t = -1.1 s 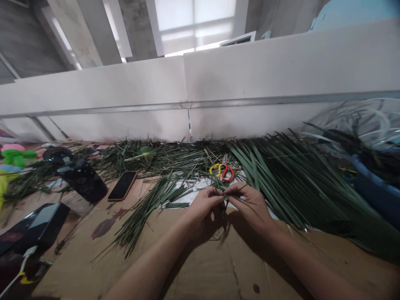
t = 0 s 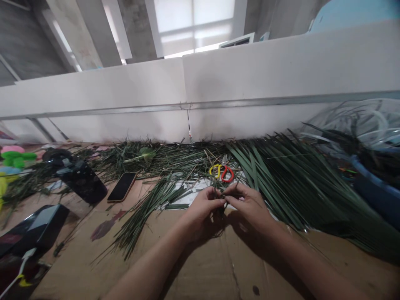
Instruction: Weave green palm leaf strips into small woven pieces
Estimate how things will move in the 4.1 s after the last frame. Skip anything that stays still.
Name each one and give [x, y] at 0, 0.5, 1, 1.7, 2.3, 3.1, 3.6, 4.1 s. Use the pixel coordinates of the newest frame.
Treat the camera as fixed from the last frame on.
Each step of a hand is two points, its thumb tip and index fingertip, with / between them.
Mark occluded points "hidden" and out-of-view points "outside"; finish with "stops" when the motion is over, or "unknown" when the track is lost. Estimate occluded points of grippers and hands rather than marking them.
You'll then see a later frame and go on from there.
left hand: [228, 204]/[221, 198] [218, 190]/[224, 195] [224, 195]/[222, 197] [224, 200]/[217, 188] [226, 197]/[222, 199] [221, 203]/[221, 196] [217, 200]/[222, 199] [213, 197]/[220, 198]

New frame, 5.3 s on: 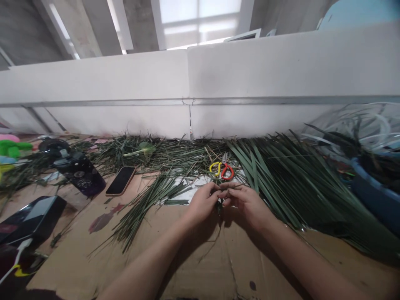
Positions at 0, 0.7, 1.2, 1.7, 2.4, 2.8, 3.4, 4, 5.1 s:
small woven palm leaf piece: [221, 200] [221, 194] [223, 198] [226, 199] [223, 191] [226, 199] [228, 201] [223, 194] [222, 199]
left hand: [224, 194]/[221, 195] [222, 191]/[222, 197] [222, 195]/[224, 194] [227, 207]/[225, 193] [210, 202]/[217, 198] [218, 204]/[221, 197] [226, 208]/[225, 200] [224, 197]/[218, 188] [222, 202]/[220, 194]
right hand: [227, 190]/[223, 187] [231, 182]/[226, 185] [234, 181]/[231, 183] [233, 180]/[230, 183] [246, 173]/[245, 176] [239, 177]/[236, 182] [240, 176]/[237, 181] [239, 175]/[235, 179] [225, 196]/[223, 197]

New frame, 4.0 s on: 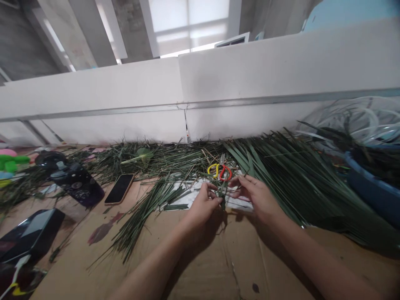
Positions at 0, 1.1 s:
right hand: [236, 176]/[233, 181] [224, 198]/[222, 199]

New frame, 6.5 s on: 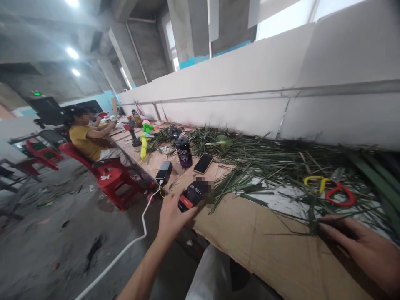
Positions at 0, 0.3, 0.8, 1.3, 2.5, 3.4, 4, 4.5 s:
small woven palm leaf piece: [312, 218] [313, 217] [314, 216] [343, 214] [335, 211] stops
black and red handheld device: [193, 196] [188, 185] [181, 186] [183, 183] stops
left hand: [192, 208]/[185, 189] [189, 193]/[180, 179] [216, 187]/[212, 173] [341, 217]/[336, 210] [327, 212]/[326, 213] [335, 214]/[326, 212] [327, 216]/[324, 213] [321, 216]/[322, 218]
right hand: [324, 224]/[320, 221] [323, 223]/[319, 221] [326, 218]/[323, 216] [355, 212]/[349, 211] [345, 213]/[341, 209] [340, 213]/[339, 215] [343, 212]/[342, 215] [339, 212]/[340, 212]

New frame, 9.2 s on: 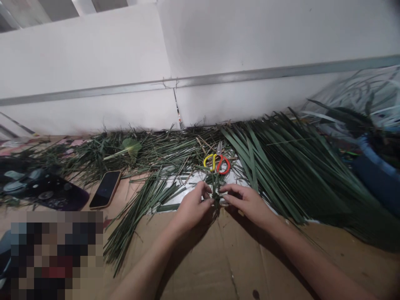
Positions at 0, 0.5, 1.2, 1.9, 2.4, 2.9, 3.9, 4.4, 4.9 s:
left hand: [211, 201]/[212, 195] [216, 205]/[209, 206] [220, 200]/[217, 196] [222, 197]/[224, 202] [222, 203]/[220, 203] [222, 197]/[218, 197] [220, 195]/[218, 193] [221, 200]/[217, 196] [214, 200]/[216, 196]
right hand: [223, 196]/[219, 192] [220, 199]/[221, 200] [225, 199]/[225, 201] [223, 204]/[222, 205] [226, 200]/[225, 203] [225, 192]/[225, 190] [222, 198]/[220, 197] [224, 195]/[221, 190] [223, 198]/[218, 200]

